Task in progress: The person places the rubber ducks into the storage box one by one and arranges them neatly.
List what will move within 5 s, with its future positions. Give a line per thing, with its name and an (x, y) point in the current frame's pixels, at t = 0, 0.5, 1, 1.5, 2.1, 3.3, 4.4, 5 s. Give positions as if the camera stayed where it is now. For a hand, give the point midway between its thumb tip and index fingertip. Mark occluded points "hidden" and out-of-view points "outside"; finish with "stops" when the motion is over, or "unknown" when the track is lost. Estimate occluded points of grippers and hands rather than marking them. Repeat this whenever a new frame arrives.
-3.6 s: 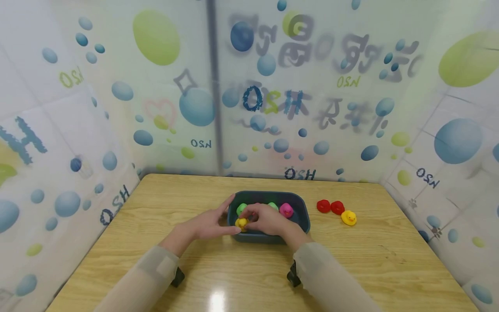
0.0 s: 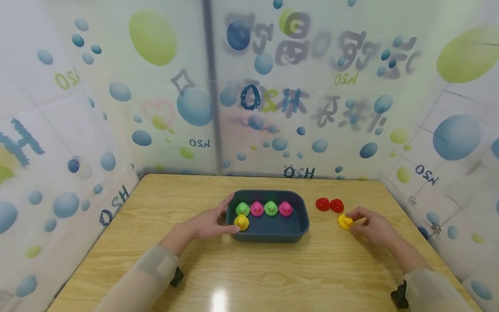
yellow rubber duck: (345, 222) (342, 228) (341, 228) (334, 221) (305, 211) (264, 220) (257, 224) (257, 225)
right hand: (345, 224) (341, 229) (339, 230) (332, 221) (304, 213) (260, 219) (258, 224) (257, 224)

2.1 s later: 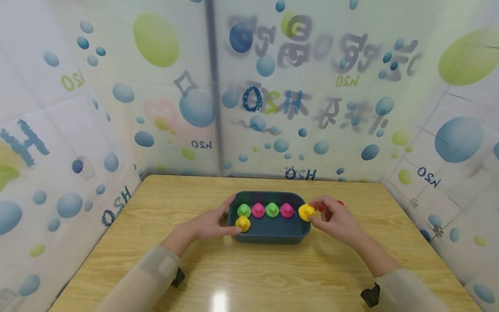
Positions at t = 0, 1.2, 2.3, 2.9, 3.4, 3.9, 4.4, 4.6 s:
yellow rubber duck: (306, 212) (265, 221) (259, 225) stops
right hand: (306, 214) (262, 220) (259, 225) (258, 226) (258, 224) (279, 213) (328, 209) (336, 207)

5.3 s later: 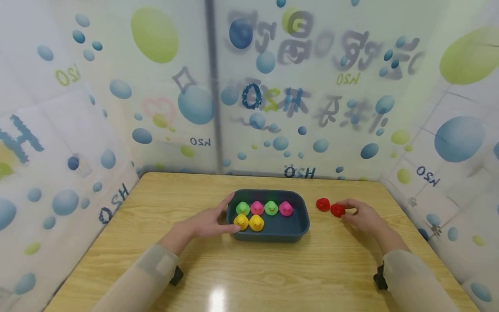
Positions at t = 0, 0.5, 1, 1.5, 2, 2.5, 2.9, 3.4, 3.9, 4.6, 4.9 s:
red rubber duck: (338, 210) (335, 219) (333, 223) (329, 209) (287, 209) (275, 222) stops
right hand: (336, 212) (333, 220) (330, 224) (326, 210) (286, 210) (271, 221) (270, 224) (269, 223) (273, 213) (326, 204) (321, 203)

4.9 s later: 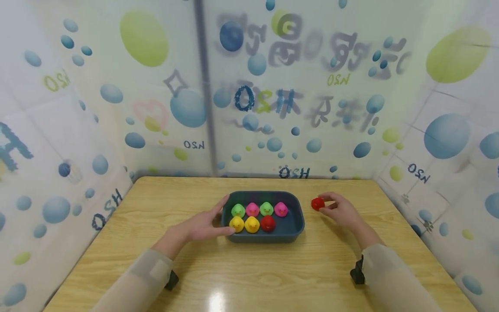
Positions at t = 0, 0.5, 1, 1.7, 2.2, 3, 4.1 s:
red rubber duck: (317, 204) (316, 204) (315, 208) (317, 217) (319, 213) (293, 213) (282, 222)
right hand: (315, 203) (313, 205) (315, 210) (315, 218) (318, 213) (291, 215) (281, 222)

